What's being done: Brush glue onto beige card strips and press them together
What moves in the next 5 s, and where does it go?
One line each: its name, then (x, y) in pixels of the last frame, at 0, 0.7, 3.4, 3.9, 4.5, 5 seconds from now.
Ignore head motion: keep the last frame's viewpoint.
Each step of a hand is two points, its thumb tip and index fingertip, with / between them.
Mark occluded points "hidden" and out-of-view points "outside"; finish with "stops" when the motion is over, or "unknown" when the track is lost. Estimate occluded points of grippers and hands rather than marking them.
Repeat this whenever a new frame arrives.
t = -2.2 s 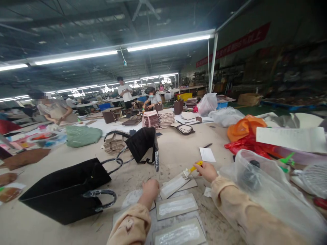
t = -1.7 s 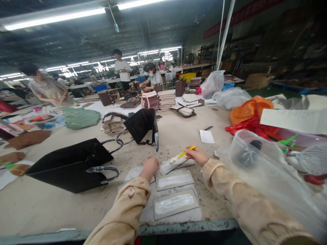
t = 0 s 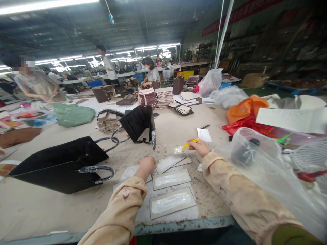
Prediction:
yellow-handled glue brush: (187, 145) (176, 155) (184, 155) (189, 152) (183, 157) (177, 157)
glue-coated card strip: (171, 162) (168, 164) (176, 148) stops
right hand: (188, 142)/(188, 142) (177, 155)/(176, 154) (186, 153)/(185, 152) (184, 154)/(183, 150) (184, 155)/(182, 154) (177, 156)/(176, 156)

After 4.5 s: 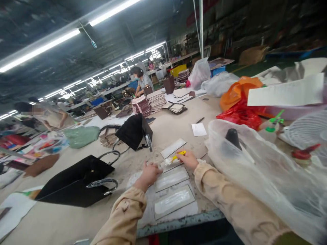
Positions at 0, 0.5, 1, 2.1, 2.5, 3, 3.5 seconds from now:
yellow-handled glue brush: (177, 157) (171, 158) (185, 151) (185, 154) (191, 149) stops
right hand: (176, 155)/(176, 154) (171, 157)/(170, 157) (185, 150)/(184, 150) (184, 152)/(183, 151) (190, 145)/(189, 146) stops

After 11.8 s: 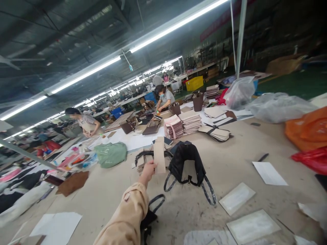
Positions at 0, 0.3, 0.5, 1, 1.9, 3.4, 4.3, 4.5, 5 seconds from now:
plain beige card strip: (159, 157) (165, 207) outside hidden outside outside outside outside outside
plain beige card strip: (160, 151) (170, 180) outside outside outside outside stops
left hand: (160, 160)/(160, 162) (161, 218)/(163, 215) outside unknown

